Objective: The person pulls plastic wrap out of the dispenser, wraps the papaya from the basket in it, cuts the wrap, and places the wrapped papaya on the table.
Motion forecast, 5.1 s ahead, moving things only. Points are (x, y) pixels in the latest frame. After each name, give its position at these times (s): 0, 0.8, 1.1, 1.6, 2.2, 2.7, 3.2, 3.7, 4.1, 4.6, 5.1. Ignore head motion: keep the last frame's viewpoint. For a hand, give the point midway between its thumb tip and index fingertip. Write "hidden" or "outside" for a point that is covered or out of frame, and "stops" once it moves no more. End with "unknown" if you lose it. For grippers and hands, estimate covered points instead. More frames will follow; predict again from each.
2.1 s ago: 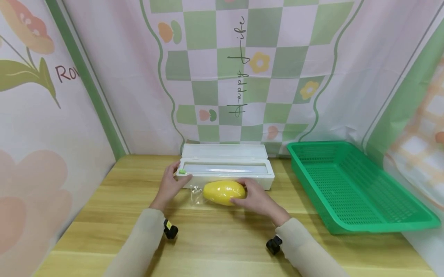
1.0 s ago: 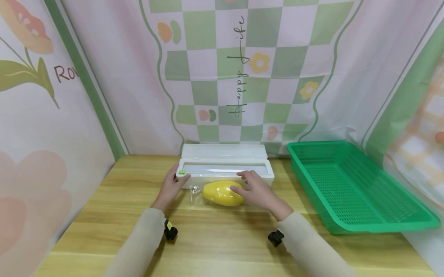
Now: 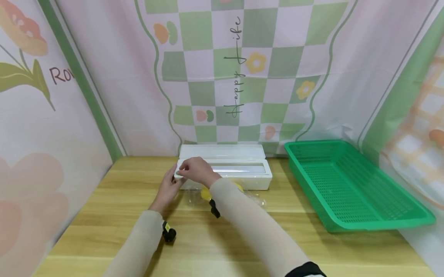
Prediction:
right hand: (188, 172) (190, 174) (191, 173) (193, 174) (194, 174) (196, 174) (202, 175) (205, 174) (207, 174) (210, 175) (223, 175)

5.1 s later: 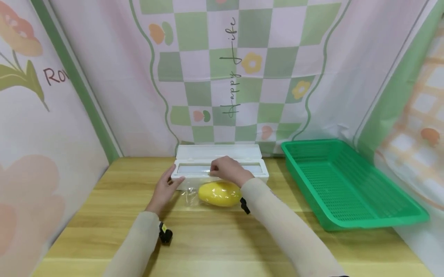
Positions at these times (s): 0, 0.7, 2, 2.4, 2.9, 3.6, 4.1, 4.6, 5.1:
small green slide cutter: hidden hidden (242, 172) (247, 172) (258, 173) (261, 173) stops
right hand: (220, 175) (228, 175) (250, 174) (255, 174) (266, 174) (269, 174) (273, 174) (273, 174) (270, 173)

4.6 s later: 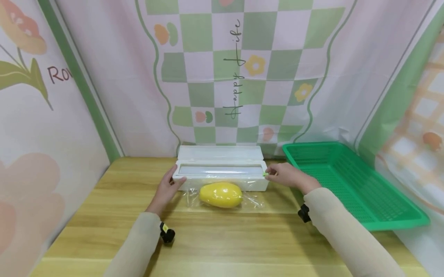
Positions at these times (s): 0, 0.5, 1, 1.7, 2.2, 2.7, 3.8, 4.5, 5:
yellow papaya: (221, 195) (221, 195) (221, 195) (222, 194) (222, 194) (222, 196) (224, 209) (223, 211) (222, 214)
clear plastic wrap sheet: (222, 193) (222, 193) (222, 193) (222, 192) (223, 193) (223, 195) (225, 208) (224, 210) (223, 213)
left hand: (189, 170) (188, 168) (216, 181) (225, 195) (228, 197) (227, 195) (224, 209) (222, 211) (219, 210)
right hand: (274, 175) (271, 175) (247, 189) (240, 192) (240, 190) (239, 191) (243, 199) (242, 208) (241, 206)

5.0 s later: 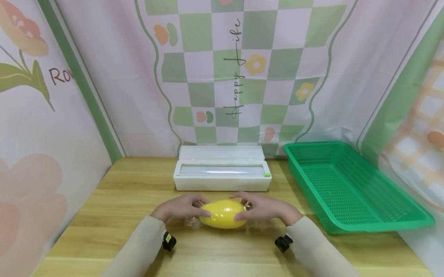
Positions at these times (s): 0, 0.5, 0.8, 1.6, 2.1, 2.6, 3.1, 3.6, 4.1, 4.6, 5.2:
left hand: (219, 210) (218, 203) (219, 201) (225, 204) (225, 206) (221, 235) (230, 235) (236, 224) (236, 219) stops

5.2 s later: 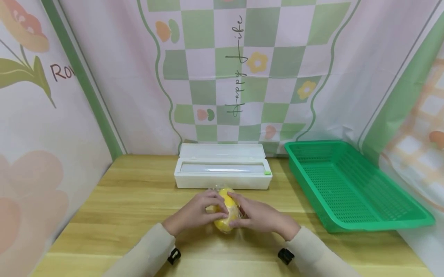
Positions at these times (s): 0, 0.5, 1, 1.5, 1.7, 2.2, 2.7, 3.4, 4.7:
left hand: (235, 215) (237, 222) (240, 218) (235, 218) (236, 216) (232, 204) (230, 207) (229, 209) (237, 223)

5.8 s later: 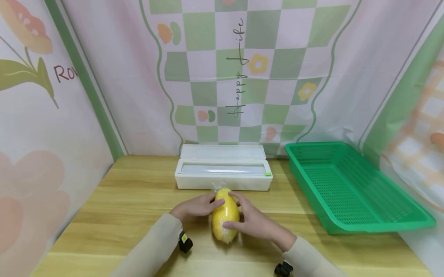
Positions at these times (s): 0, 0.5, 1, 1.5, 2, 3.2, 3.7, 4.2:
left hand: (236, 199) (237, 198) (240, 194) (242, 192) (240, 187) (237, 201) (234, 204) (234, 203)
right hand: (235, 207) (236, 206) (238, 205) (239, 205) (238, 201) (235, 198) (246, 202) (242, 209)

